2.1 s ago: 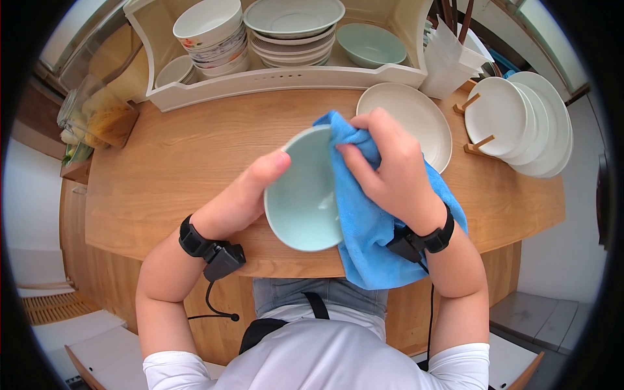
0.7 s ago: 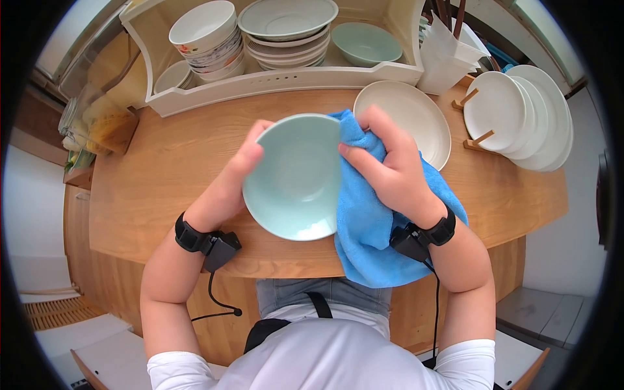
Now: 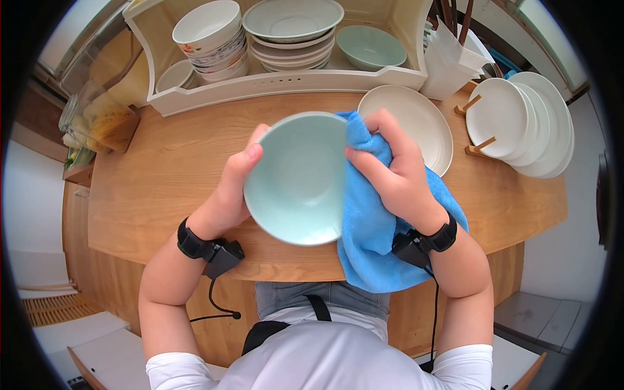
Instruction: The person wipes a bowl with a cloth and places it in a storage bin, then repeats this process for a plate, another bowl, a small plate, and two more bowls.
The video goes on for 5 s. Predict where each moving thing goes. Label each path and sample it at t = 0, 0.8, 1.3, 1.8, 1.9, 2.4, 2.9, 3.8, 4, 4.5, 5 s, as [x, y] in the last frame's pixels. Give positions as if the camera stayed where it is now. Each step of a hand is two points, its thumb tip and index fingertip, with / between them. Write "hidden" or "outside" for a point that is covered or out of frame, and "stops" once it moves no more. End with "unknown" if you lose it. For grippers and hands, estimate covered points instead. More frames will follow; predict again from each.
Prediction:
pale green bowl: [306, 177] [300, 164] [298, 168] [309, 187] [309, 189] [300, 159] [307, 188] [305, 156] [314, 175] [297, 145] [266, 133]
blue cloth: [378, 216] [374, 215] [375, 213] [379, 216] [379, 216] [372, 214] [378, 217] [372, 230] [377, 238] [390, 238] [388, 237]
left hand: [259, 145]/[292, 143] [252, 143]/[277, 131] [266, 163]/[298, 140] [276, 163]/[298, 141] [289, 174]/[307, 150] [249, 138]/[288, 132] [269, 163]/[308, 156] [285, 174]/[287, 118] [315, 226]/[312, 129] [264, 156]/[280, 116] [172, 127]/[233, 101]
right hand: [354, 154]/[361, 139] [351, 152]/[357, 136] [345, 151]/[352, 135] [356, 151]/[361, 135] [354, 154]/[360, 136] [351, 148]/[355, 129] [356, 156]/[357, 139] [348, 162]/[351, 139] [337, 181]/[336, 162] [330, 207]/[320, 192] [324, 191]/[322, 173]

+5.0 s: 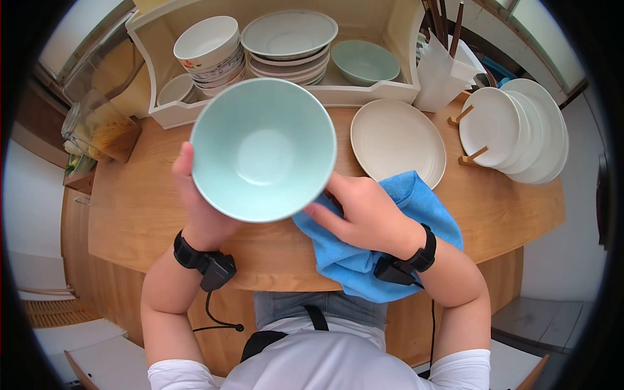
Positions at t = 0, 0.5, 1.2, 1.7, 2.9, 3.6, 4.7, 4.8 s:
pale green bowl: [263, 150] [294, 172] [384, 78] [374, 42] [369, 58] stops
blue cloth: [380, 248] [368, 243] [368, 243] [368, 243] [368, 243] [368, 243] [368, 243] [392, 241]
cream plate: [398, 145] [398, 145] [398, 145] [398, 145] [398, 145] [398, 145] [299, 124] [302, 124]
left hand: [174, 142]/[232, 119] [217, 147]/[278, 140] [277, 176]/[322, 193] [284, 179]/[321, 205] [285, 183]/[324, 213] [292, 187]/[323, 212] [234, 149]/[260, 129] [233, 146]/[262, 129]
right hand: [318, 205]/[316, 187] [342, 164]/[338, 162] [419, 104]/[415, 110] [403, 59]/[396, 67] [395, 69]/[400, 72] [352, 120]/[370, 117] [328, 245]/[322, 240] [319, 248]/[312, 236]

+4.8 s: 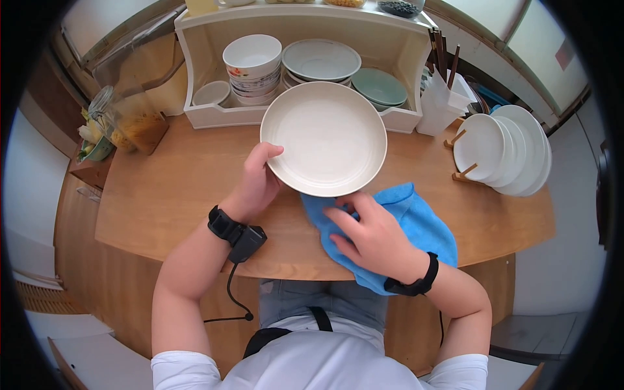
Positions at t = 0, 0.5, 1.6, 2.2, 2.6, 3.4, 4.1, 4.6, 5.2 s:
blue cloth: [400, 232] [401, 205] [390, 224] [394, 230] [393, 233] [391, 234] [384, 227] [388, 226] [389, 230]
cream plate: [324, 138] [331, 164] [332, 158] [341, 197] [348, 204] [338, 211] [336, 168] [338, 189] [338, 206]
left hand: [279, 145]/[299, 136] [280, 142]/[305, 143] [287, 151]/[298, 135] [299, 179]/[322, 157] [306, 187]/[330, 170] [321, 183]/[332, 171] [295, 167]/[304, 133] [296, 174]/[317, 155] [320, 193]/[334, 174]
right hand: [343, 234]/[339, 222] [408, 127]/[405, 124] [380, 164]/[386, 152] [383, 176]/[386, 152] [378, 173]/[375, 156] [374, 175]/[373, 165] [381, 160]/[382, 153] [378, 166]/[379, 156] [376, 172]/[375, 159]

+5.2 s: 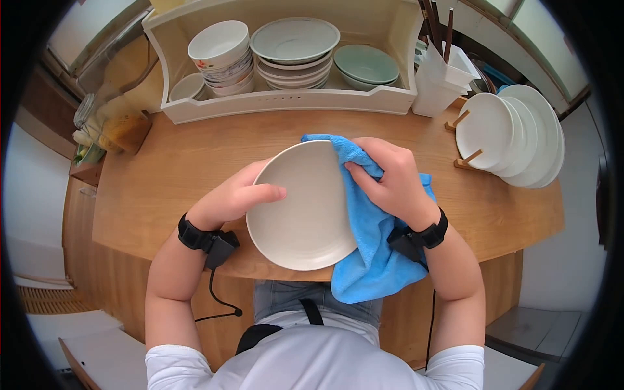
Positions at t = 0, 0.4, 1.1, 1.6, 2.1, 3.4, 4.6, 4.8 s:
cream plate: [307, 205] [299, 154] [298, 155] [307, 211] [314, 190] [308, 187] [312, 193] [311, 208]
left hand: [283, 192]/[305, 167] [255, 167]/[270, 131] [256, 168]/[273, 129] [280, 188]/[303, 167] [265, 171]/[290, 146] [271, 171]/[291, 149] [277, 170]/[303, 146] [278, 188]/[306, 170]
right hand: [353, 163]/[353, 148] [358, 148]/[359, 139] [360, 144]/[363, 145] [351, 165]/[356, 159] [363, 149]/[361, 143] [353, 159]/[357, 155] [361, 153]/[363, 150] [352, 166]/[356, 158]

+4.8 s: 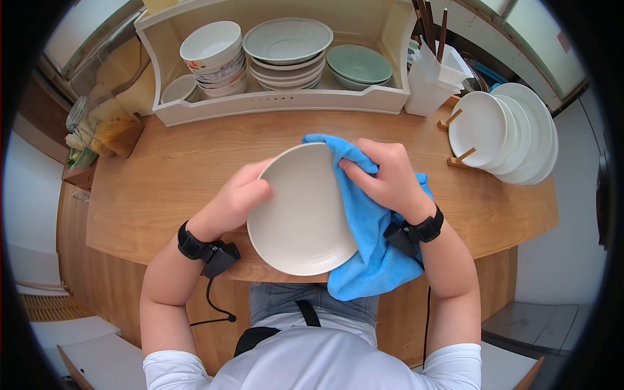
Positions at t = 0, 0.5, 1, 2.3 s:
blue cloth: [372, 226] [373, 222] [371, 220] [371, 203]
cream plate: [306, 209] [306, 186] [294, 163] [294, 149]
left hand: [273, 189]/[300, 171] [261, 165]/[282, 139] [246, 164]/[267, 148] [250, 152]/[266, 140]
right hand: [346, 166]/[350, 158] [356, 150]/[356, 144] [356, 148]/[356, 146] [375, 133]/[386, 111]

